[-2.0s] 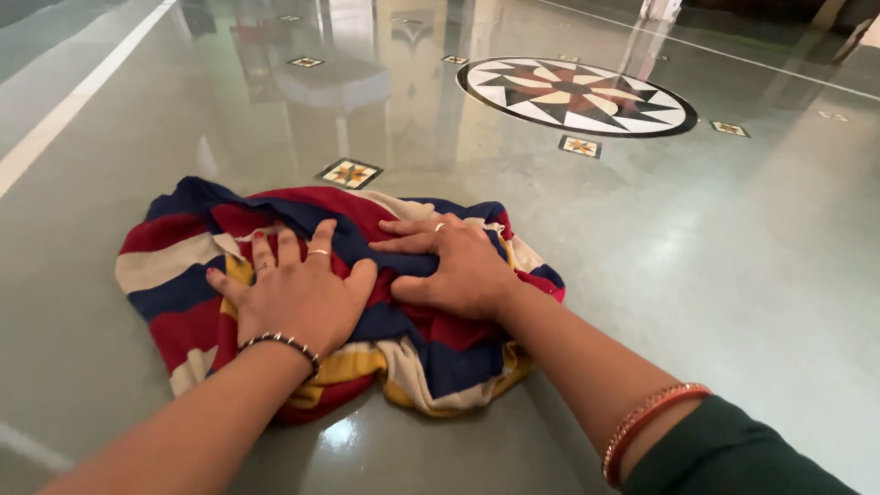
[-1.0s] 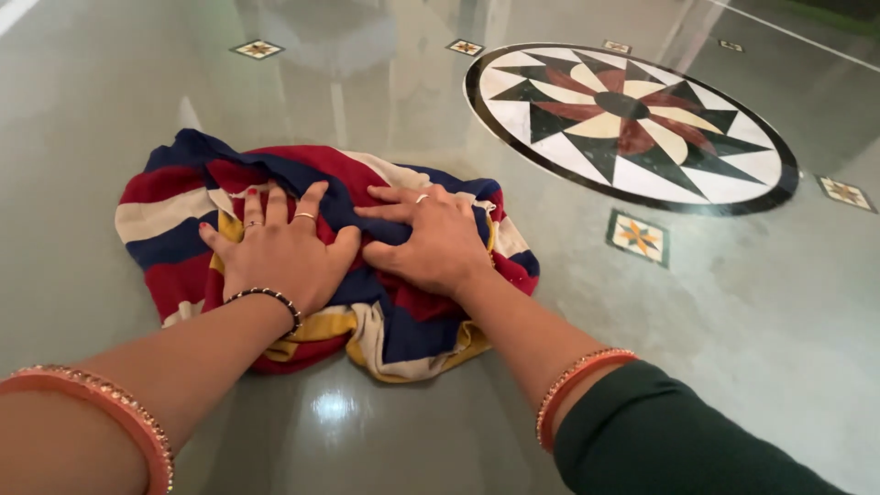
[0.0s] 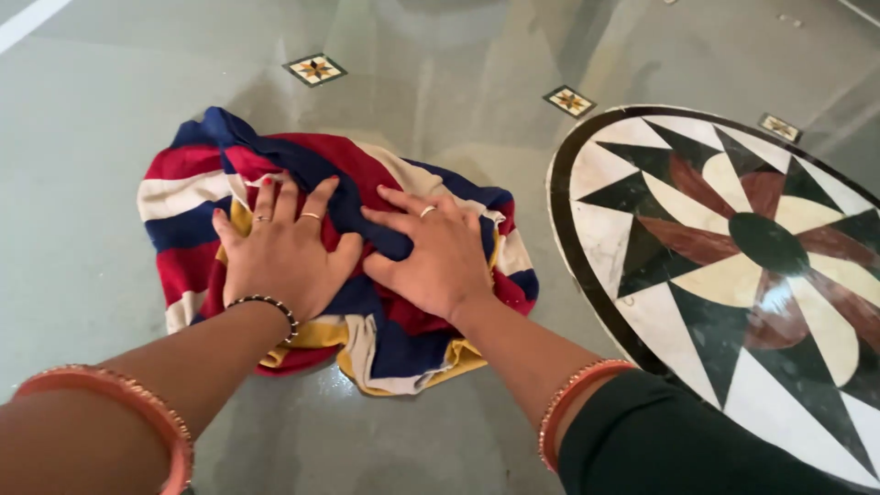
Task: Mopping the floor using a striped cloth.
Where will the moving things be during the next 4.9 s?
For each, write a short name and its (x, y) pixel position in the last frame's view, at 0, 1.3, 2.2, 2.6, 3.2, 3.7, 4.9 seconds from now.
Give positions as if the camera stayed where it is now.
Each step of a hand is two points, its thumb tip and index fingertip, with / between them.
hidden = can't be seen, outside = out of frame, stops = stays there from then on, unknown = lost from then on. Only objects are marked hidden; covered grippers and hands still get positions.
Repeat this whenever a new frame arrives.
multicolored striped cloth: (340, 254) (342, 255) (345, 253) (333, 260) (348, 247) (336, 270) (331, 279)
left hand: (352, 238)/(323, 177) (351, 243)/(320, 186) (358, 243)/(331, 180) (345, 246)/(318, 189) (357, 228)/(331, 171) (356, 251)/(337, 186) (366, 237)/(347, 176)
right hand: (366, 269)/(361, 217) (367, 270)/(364, 217) (365, 264)/(370, 214) (355, 278)/(360, 228) (373, 253)/(373, 209) (367, 279)/(370, 227) (376, 249)/(384, 206)

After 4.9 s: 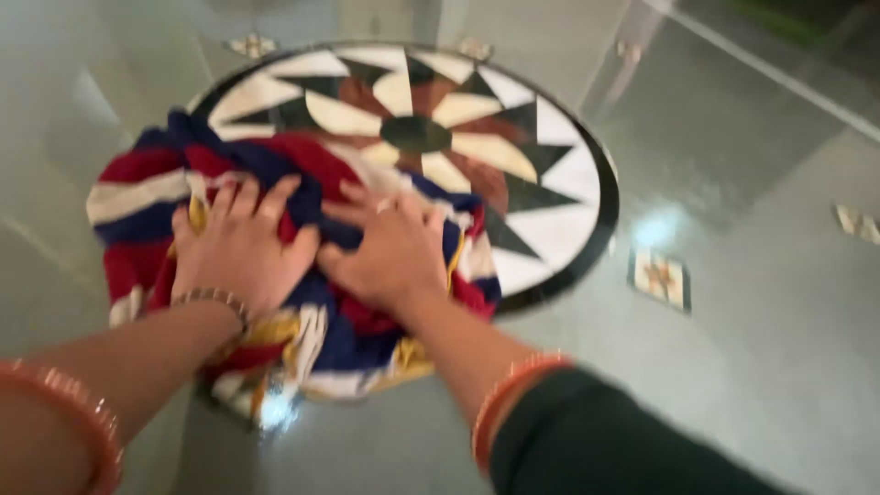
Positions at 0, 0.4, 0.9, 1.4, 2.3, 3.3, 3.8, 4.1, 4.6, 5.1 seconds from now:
multicolored striped cloth: (296, 258) (314, 239) (302, 242) (321, 239) (326, 228) (334, 228) (354, 243) (333, 258) stops
left hand: (323, 213)/(294, 158) (321, 220)/(293, 165) (326, 227)/(289, 173) (330, 221)/(294, 163) (327, 215)/(274, 159) (327, 217)/(290, 161) (341, 232)/(298, 185) (323, 243)/(280, 195) stops
right hand: (337, 221)/(337, 181) (332, 239)/(327, 195) (345, 244)/(332, 199) (342, 238)/(335, 192) (342, 239)/(325, 186) (340, 236)/(337, 183) (373, 250)/(353, 202) (363, 264)/(338, 212) stops

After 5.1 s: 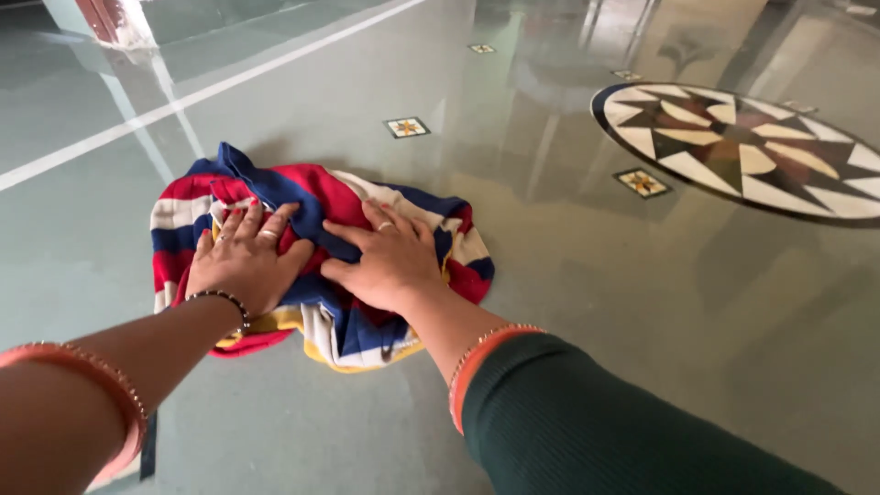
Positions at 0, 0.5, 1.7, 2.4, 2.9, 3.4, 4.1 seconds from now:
multicolored striped cloth: (319, 258) (310, 263) (264, 242) (312, 227) (316, 228) (331, 234) (322, 235)
left hand: (310, 247)/(289, 201) (304, 247)/(276, 206) (293, 233)/(278, 192) (323, 219)/(308, 178) (327, 221)/(314, 173) (335, 225)/(324, 177) (335, 223)/(332, 178)
right hand: (327, 271)/(329, 225) (324, 268)/(323, 225) (307, 257)/(310, 218) (333, 227)/(359, 183) (334, 226)/(359, 181) (335, 238)/(355, 187) (328, 235)/(358, 190)

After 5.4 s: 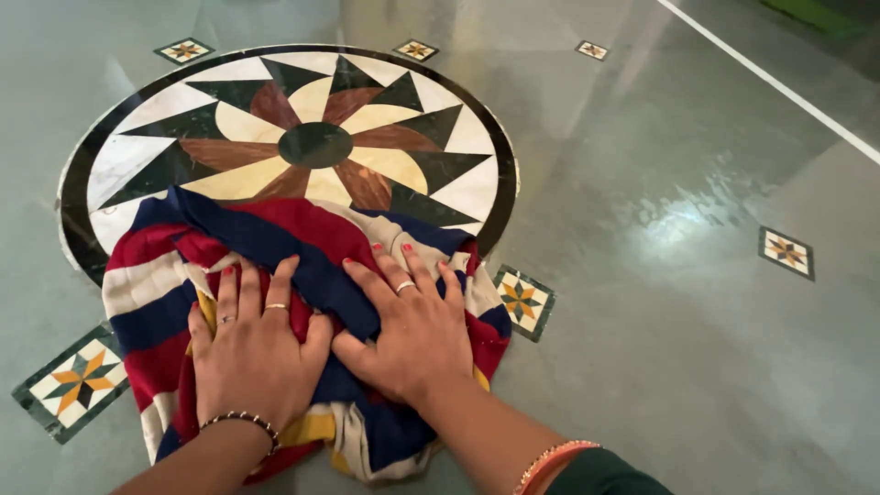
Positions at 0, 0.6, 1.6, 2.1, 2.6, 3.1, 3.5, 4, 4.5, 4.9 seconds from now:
multicolored striped cloth: (305, 334) (301, 346) (314, 310) (225, 345) (215, 372) (251, 368) (270, 354) (282, 350) (287, 353) (288, 357)
left hand: (322, 317)/(284, 255) (319, 323)/(276, 263) (324, 302)/(277, 247) (296, 333)/(249, 273) (291, 358)/(250, 287) (292, 345)/(250, 281) (300, 330)/(253, 269) (306, 329)/(263, 264) (310, 333)/(269, 267) (305, 335)/(271, 269)
right hand: (339, 334)/(351, 261) (333, 352)/(348, 279) (339, 340)/(343, 268) (315, 356)/(309, 288) (298, 394)/(300, 324) (308, 375)/(314, 309) (319, 366)/(324, 298) (320, 357)/(321, 286) (325, 368)/(327, 295) (317, 373)/(330, 299)

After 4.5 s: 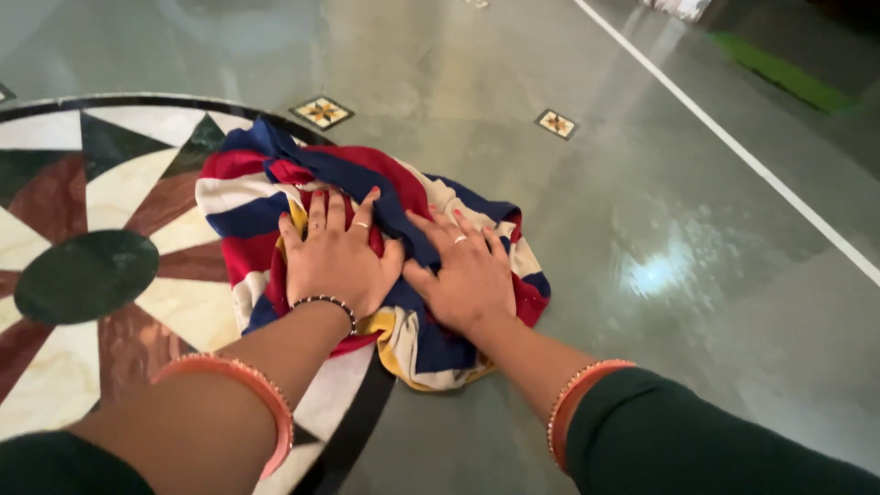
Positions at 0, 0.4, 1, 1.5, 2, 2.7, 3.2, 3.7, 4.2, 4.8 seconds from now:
multicolored striped cloth: (374, 257) (372, 263) (374, 252) (341, 257) (328, 260) (370, 262) (377, 259) (381, 256) (379, 259) (355, 264)
left hand: (395, 242)/(365, 188) (387, 247)/(362, 193) (386, 241)/(356, 194) (377, 249)/(351, 203) (379, 255)/(353, 205) (381, 251)/(361, 199) (383, 249)/(363, 200) (393, 249)/(375, 199) (395, 254)/(375, 203) (394, 290)/(369, 217)
right hand: (407, 269)/(411, 214) (401, 271)/(412, 219) (410, 266)/(415, 218) (401, 271)/(401, 224) (396, 281)/(399, 233) (401, 280)/(405, 236) (406, 275)/(412, 228) (419, 273)/(420, 225) (423, 273)/(422, 223) (425, 287)/(408, 235)

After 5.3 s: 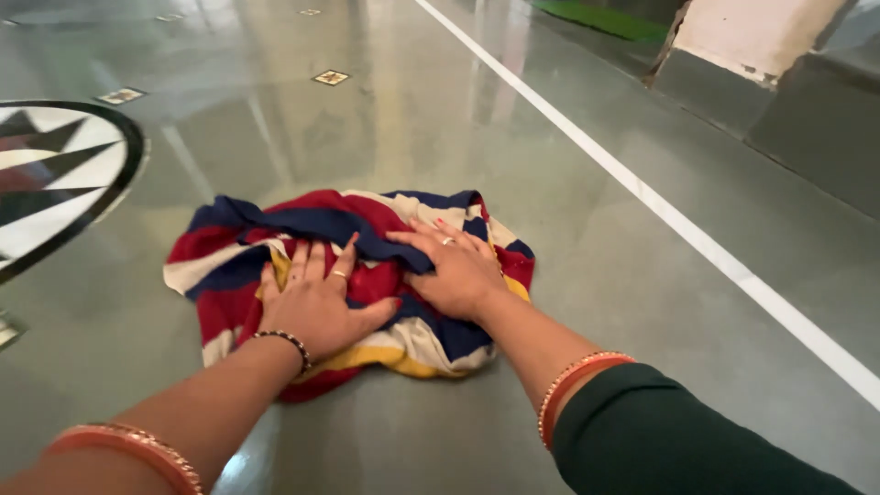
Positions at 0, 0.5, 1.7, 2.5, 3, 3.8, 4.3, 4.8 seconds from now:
multicolored striped cloth: (351, 287) (336, 291) (362, 267) (377, 263) (369, 279) (367, 270) (381, 258) (373, 262)
left hand: (395, 308)/(349, 237) (379, 301)/(333, 241) (384, 286)/(349, 221) (398, 283)/(367, 221) (397, 290)/(358, 233) (387, 281)/(353, 220) stops
right hand: (403, 280)/(389, 234) (394, 281)/(386, 240) (413, 272)/(405, 229) (408, 269)/(405, 221) (403, 281)/(398, 235) (393, 276)/(397, 232) (408, 263)/(406, 219) (398, 262)/(398, 220)

